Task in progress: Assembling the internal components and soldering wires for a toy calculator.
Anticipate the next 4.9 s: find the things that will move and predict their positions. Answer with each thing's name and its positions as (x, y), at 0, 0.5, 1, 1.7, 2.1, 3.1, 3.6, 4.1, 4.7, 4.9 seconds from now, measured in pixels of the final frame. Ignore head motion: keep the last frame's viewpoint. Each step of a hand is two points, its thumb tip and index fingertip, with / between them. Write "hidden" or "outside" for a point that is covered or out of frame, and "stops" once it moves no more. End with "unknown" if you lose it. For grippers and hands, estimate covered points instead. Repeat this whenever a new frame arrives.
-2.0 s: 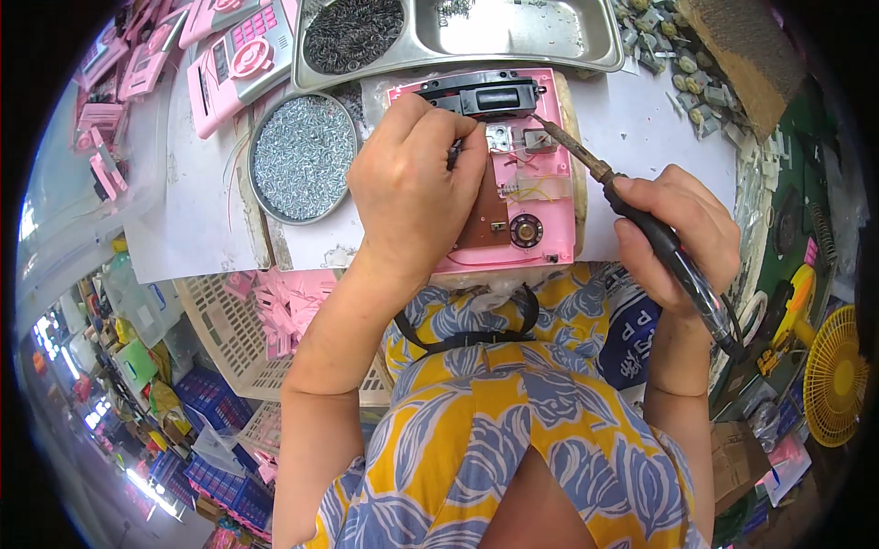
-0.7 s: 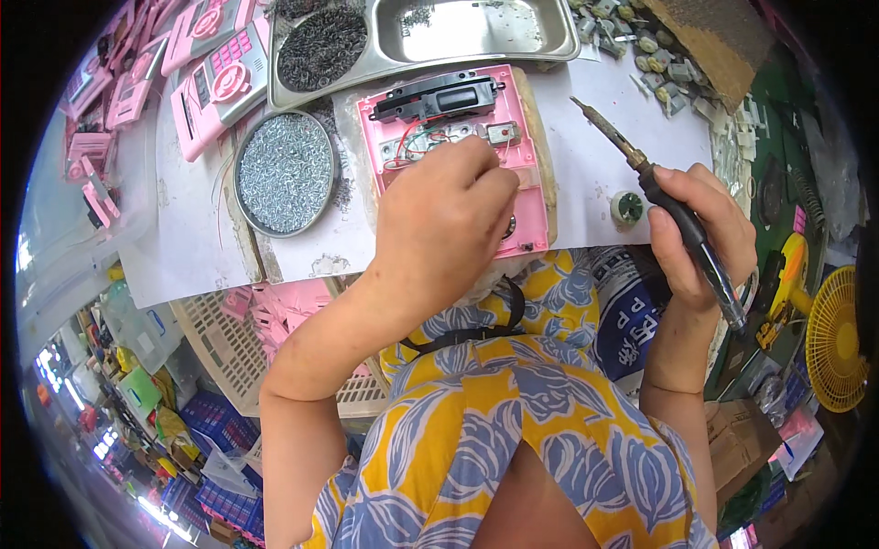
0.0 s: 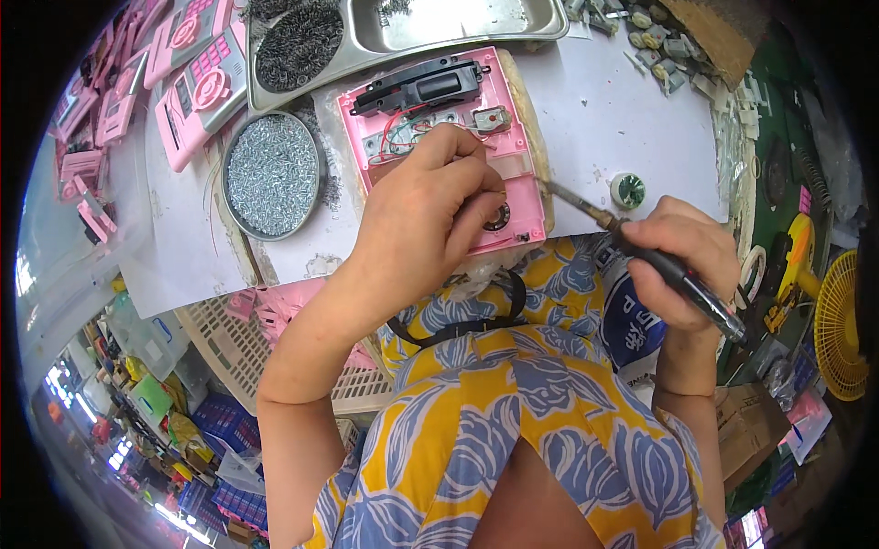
black soldering iron: (646, 254) (622, 267) (630, 264) (640, 267) (623, 276) (633, 270) (630, 267) (806, 266) (822, 226) (824, 226)
left hand: (488, 202)/(487, 188) (497, 202)/(492, 192) (493, 205)/(492, 192) (476, 217)/(494, 198) (492, 222)/(497, 209) (481, 222)/(492, 208) (489, 220)/(495, 208) (462, 218)/(466, 208) (450, 212)/(471, 203) (451, 208)/(471, 198)
right hand: (626, 262)/(628, 223) (606, 275)/(599, 244) (612, 274)/(609, 238) (617, 274)/(617, 238) (602, 284)/(597, 249) (606, 279)/(600, 242) (603, 276)/(593, 239) (807, 271)/(814, 261) (817, 218)/(818, 207) (796, 237)/(793, 217)

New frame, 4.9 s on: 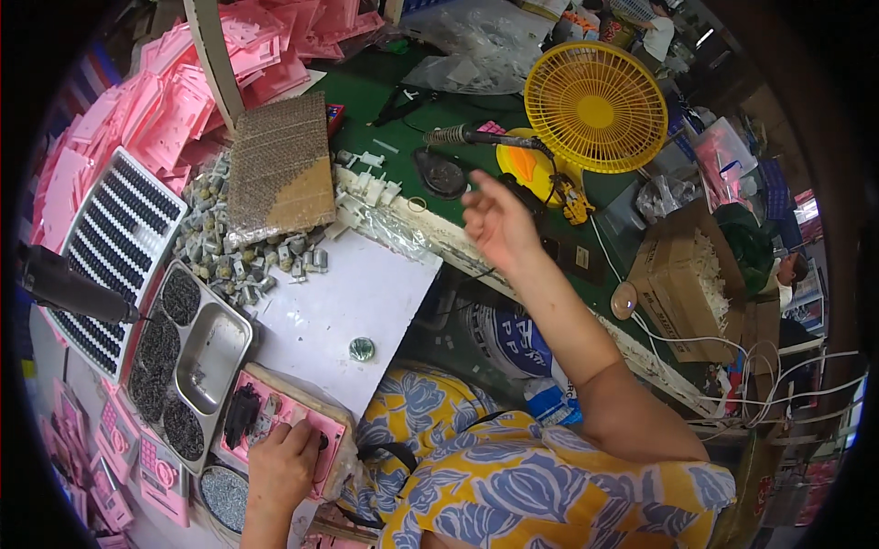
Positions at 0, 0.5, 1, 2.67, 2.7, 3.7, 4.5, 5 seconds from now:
left hand: (311, 450)/(313, 437) (321, 447)/(316, 443) (313, 437)/(311, 425) (282, 436)/(281, 421) (280, 436)/(278, 422) (290, 449)/(277, 427) (274, 443)/(253, 432) (320, 468)/(284, 425)
right hand: (482, 185)/(473, 175) (369, 289)/(352, 268) (358, 345)/(348, 337) (283, 383)/(289, 373) (282, 383)/(290, 373) (286, 395)/(295, 378) (286, 403)/(273, 397) (266, 224)/(258, 206)

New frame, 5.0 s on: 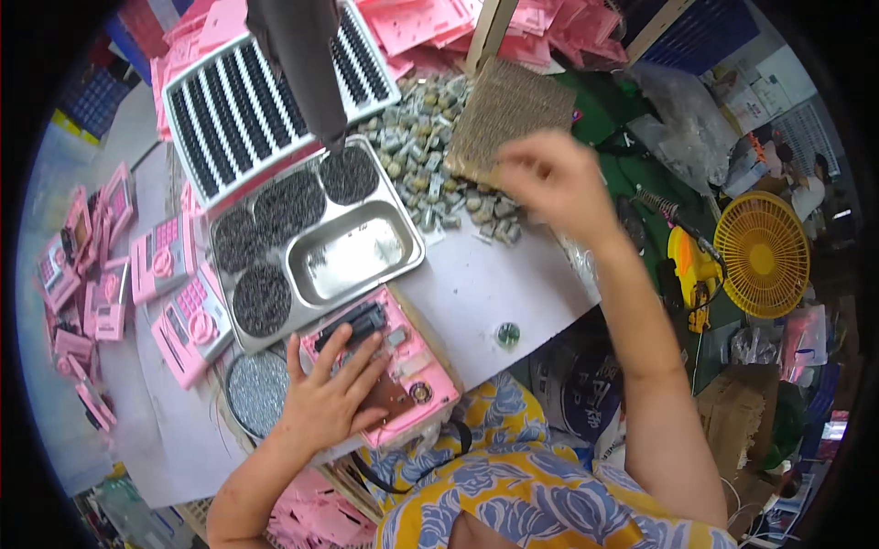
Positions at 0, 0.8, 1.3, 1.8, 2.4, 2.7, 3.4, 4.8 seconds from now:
pink back cover: hidden hidden (613, 62) (688, 50) (500, 160) (321, 310) (373, 366) (379, 362)
gray electric screwdriver: (305, 55) (305, 55) (305, 55) (305, 55) hidden hidden hidden (275, 195)
left hand: (385, 413)/(382, 356) (366, 412)/(369, 353) (363, 410)/(364, 352) (373, 406)/(366, 345) (208, 414)/(197, 365) (321, 366)/(238, 314) (363, 404)/(321, 371) (237, 377)/(232, 391)
right hand: (506, 176)/(506, 154) (537, 9)/(561, 13) (609, 45)/(603, 55) (678, 71)/(646, 53) (291, 322)/(276, 211) (396, 299)/(390, 215) (436, 379)/(404, 333) (270, 278)/(263, 233)

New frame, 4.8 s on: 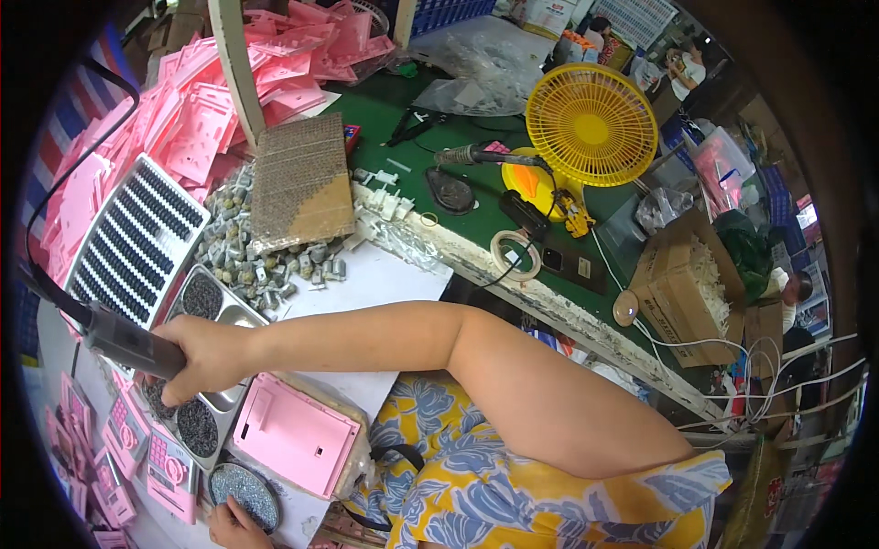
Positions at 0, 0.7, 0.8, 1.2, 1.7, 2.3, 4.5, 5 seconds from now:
gray electric screwdriver: (144, 351) (175, 473) (198, 471) (200, 469) (190, 442) (239, 436) (231, 410) (248, 444)
left hand: (225, 501)/(231, 514) (280, 480)/(280, 483) (287, 473)/(286, 474) (290, 472)/(288, 476) (288, 471)/(285, 476) (261, 458)/(269, 469) (240, 493)/(242, 503) (333, 450)/(317, 450)
right hand: (172, 406)/(154, 379) (211, 522)/(194, 505) (228, 518)/(211, 501) (234, 514)/(216, 501) (221, 502)/(205, 481) (288, 430)/(267, 412) (267, 404)/(258, 388) (256, 466)/(236, 440)

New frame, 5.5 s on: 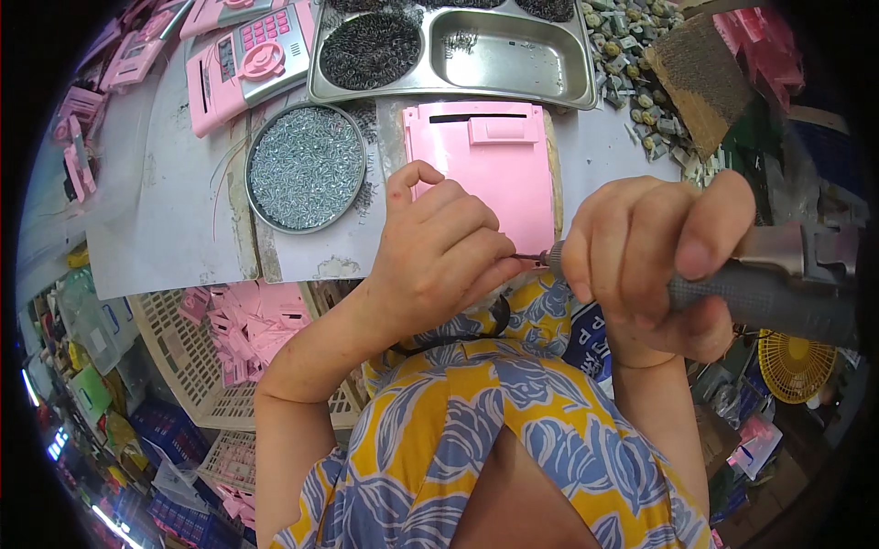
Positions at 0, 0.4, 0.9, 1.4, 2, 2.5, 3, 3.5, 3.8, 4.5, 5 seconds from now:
gray electric screwdriver: (735, 285) (730, 104) (678, 45) (681, 164) (636, 180) outside (567, 18) (531, 74) (513, 93) (612, 252) (544, 368)
left hand: (516, 266)/(499, 251) (340, 175)/(326, 163) (332, 164)/(316, 174) (428, 225)/(414, 211) (438, 244)/(414, 230) (357, 179)/(330, 198) (406, 175)/(402, 165) (336, 169)/(324, 159) (331, 150)/(312, 161) (437, 255)/(420, 227) (394, 173)/(385, 126)
right hand: (730, 331)/(708, 242) (674, 74)/(668, 37) (594, 39)/(589, 24) (659, 144)/(524, 33) (564, 232)/(488, 76) (408, 18)/(409, 13) (458, 35)/(344, 7) (359, 143)/(391, 103) (352, 170)/(388, 139) (430, 317)/(439, 202) (407, 341)/(430, 310)

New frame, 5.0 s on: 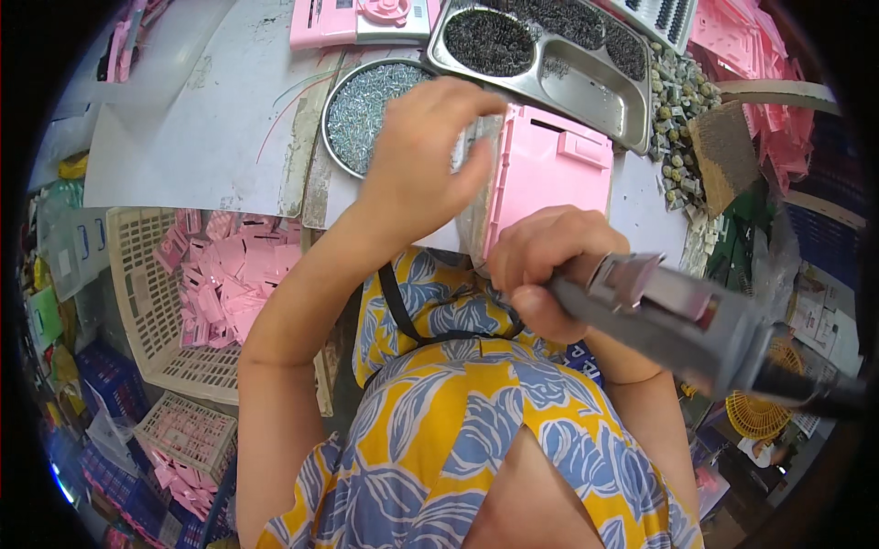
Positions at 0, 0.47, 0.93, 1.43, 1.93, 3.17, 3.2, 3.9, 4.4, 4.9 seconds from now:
pink toy calculator body: (549, 192) (515, 205) (241, 304) hidden hidden hidden hidden hidden hidden hidden
pink back cover: (549, 189) (517, 208) (240, 301) hidden hidden hidden hidden hidden hidden hidden
gray electric screwdriver: (652, 318) (788, 293) (771, 155) (777, 54) stops
pink toy calculator body: (363, 14) (363, 14) (363, 14) outside (510, 246) (554, 190) stops
left hand: (490, 154)/(497, 111) (464, 193)/(461, 147) (224, 282)/(214, 281) (217, 3)/(216, 7) (447, 167)/(431, 171) (546, 286)/(556, 268) (554, 294)/(566, 277) (459, 257)/(451, 260) (483, 273)/(487, 256) (479, 278)/(483, 262)
right hand: (497, 302)/(525, 276) (827, 356)/(830, 316) (760, 149)/(740, 73) (700, 184)/(733, 147) (561, 89)/(464, 126) (577, 304)/(581, 291) (565, 341)/(567, 329) (514, 283)/(520, 260) (512, 278)/(521, 267) (659, 12)/(663, 9)

